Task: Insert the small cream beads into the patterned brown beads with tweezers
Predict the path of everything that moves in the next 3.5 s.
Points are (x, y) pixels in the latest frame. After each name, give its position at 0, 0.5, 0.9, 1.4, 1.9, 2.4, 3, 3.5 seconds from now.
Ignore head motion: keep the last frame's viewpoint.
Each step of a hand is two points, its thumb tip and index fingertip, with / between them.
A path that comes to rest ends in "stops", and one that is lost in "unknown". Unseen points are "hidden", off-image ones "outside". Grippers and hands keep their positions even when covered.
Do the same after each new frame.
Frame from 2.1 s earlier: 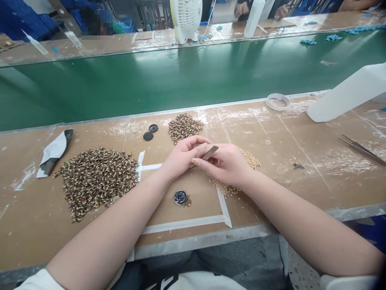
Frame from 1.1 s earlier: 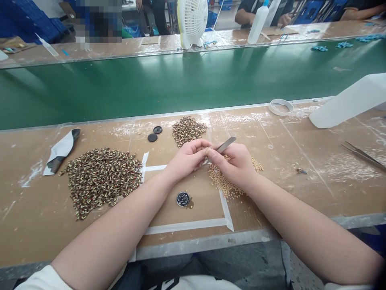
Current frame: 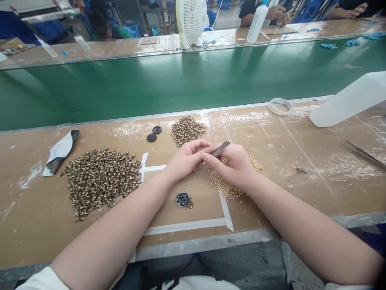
metal tweezers: (214, 154) (215, 151) (214, 149) (221, 144) (216, 149) (217, 146) (232, 139) (233, 136)
left hand: (213, 153)/(214, 153) (210, 146)/(211, 147) (191, 129)/(191, 131) (190, 131)/(191, 129) (189, 131)/(190, 132) (189, 138)/(193, 138) (209, 144)/(206, 158) (204, 139)/(200, 151)
right hand: (204, 157)/(202, 163) (206, 153)/(203, 160) (204, 152)/(205, 155) (212, 144)/(216, 153) (208, 149)/(214, 158) (208, 148)/(216, 158) (226, 136)/(219, 145) (230, 132)/(222, 141)

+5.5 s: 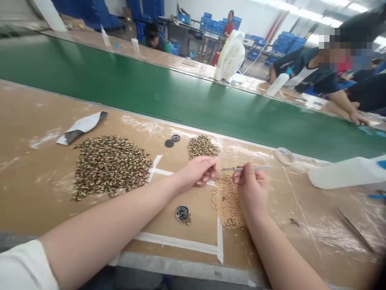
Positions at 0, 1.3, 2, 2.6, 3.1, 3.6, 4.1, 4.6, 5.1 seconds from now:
metal tweezers: (245, 168) (203, 202) (249, 167) (242, 168) (242, 167) (243, 167) (243, 167) (242, 167) (248, 168)
left hand: (221, 159)/(216, 170) (219, 165)/(226, 162) (223, 172)/(225, 168) (223, 183)/(220, 174) (223, 183)/(222, 177) (224, 182)/(222, 175) (223, 182)/(221, 172) (223, 182)/(223, 173) (225, 175)/(223, 182)
right hand: (251, 164)/(241, 169) (192, 205)/(196, 214) (252, 159)/(243, 168) (246, 159)/(238, 171) (243, 159)/(237, 172) (245, 158)/(237, 171) (247, 157)/(237, 168) (247, 158)/(238, 169) (254, 160)/(241, 169)

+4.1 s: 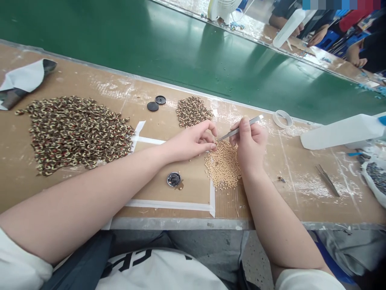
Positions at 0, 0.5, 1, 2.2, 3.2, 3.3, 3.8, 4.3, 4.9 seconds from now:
metal tweezers: (239, 130) (238, 130) (245, 130) (249, 129) (253, 129) (253, 129) (253, 131) (255, 134) (253, 136)
left hand: (216, 148)/(214, 138) (216, 148)/(216, 139) (218, 139)/(216, 148) (218, 130)/(215, 140) (217, 130)/(210, 140) (216, 127)/(207, 139) (217, 130)/(215, 141) (216, 134)/(214, 141) (215, 135)/(213, 143)
right hand: (246, 117)/(232, 132) (245, 118)/(233, 133) (253, 120)/(236, 133) (254, 121)/(236, 129) (263, 120)/(244, 129) (261, 120)/(242, 129) (258, 125)/(239, 130) (253, 129)/(239, 133) (251, 131)/(236, 136)

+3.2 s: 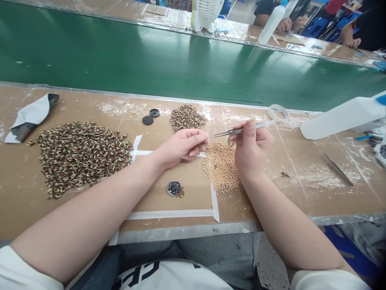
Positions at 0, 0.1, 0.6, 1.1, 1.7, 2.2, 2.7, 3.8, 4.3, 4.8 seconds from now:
right hand: (250, 120)/(235, 130) (248, 120)/(233, 130) (245, 125)/(229, 132) (240, 130)/(228, 136) (239, 132)/(226, 139) (243, 123)/(228, 132) (241, 125)/(227, 132) (241, 125)/(227, 134) stops

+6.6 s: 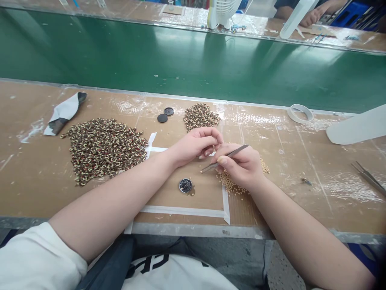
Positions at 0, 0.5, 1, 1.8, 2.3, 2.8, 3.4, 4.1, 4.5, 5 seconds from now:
metal tweezers: (224, 158) (224, 158) (224, 158) (218, 161) (215, 162) stops
right hand: (217, 161)/(213, 165) (216, 161)/(213, 165) (216, 162)/(213, 165) (209, 166)/(209, 169) (206, 167)/(209, 170) stops

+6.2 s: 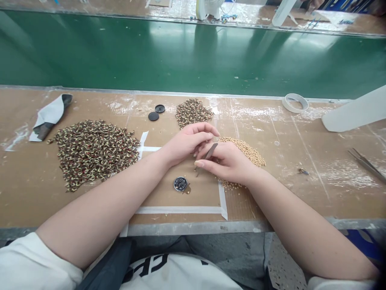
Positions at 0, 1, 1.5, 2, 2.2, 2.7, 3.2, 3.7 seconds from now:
metal tweezers: (207, 159) (214, 148) (236, 130) (257, 124) (246, 126) (253, 127) (250, 132) (241, 130)
left hand: (214, 137)/(216, 137) (215, 133)/(216, 135) (218, 128)/(203, 146) (200, 112)/(192, 142) (195, 106)/(186, 137) (198, 115)/(195, 133) (209, 120)/(201, 142) (210, 121)/(198, 143)
right hand: (197, 165)/(201, 167) (206, 148)/(204, 154) (228, 128)/(222, 134) (258, 118)/(243, 125) (250, 119)/(237, 126) (253, 123)/(242, 126) (248, 126)/(242, 132) (243, 125)/(235, 130)

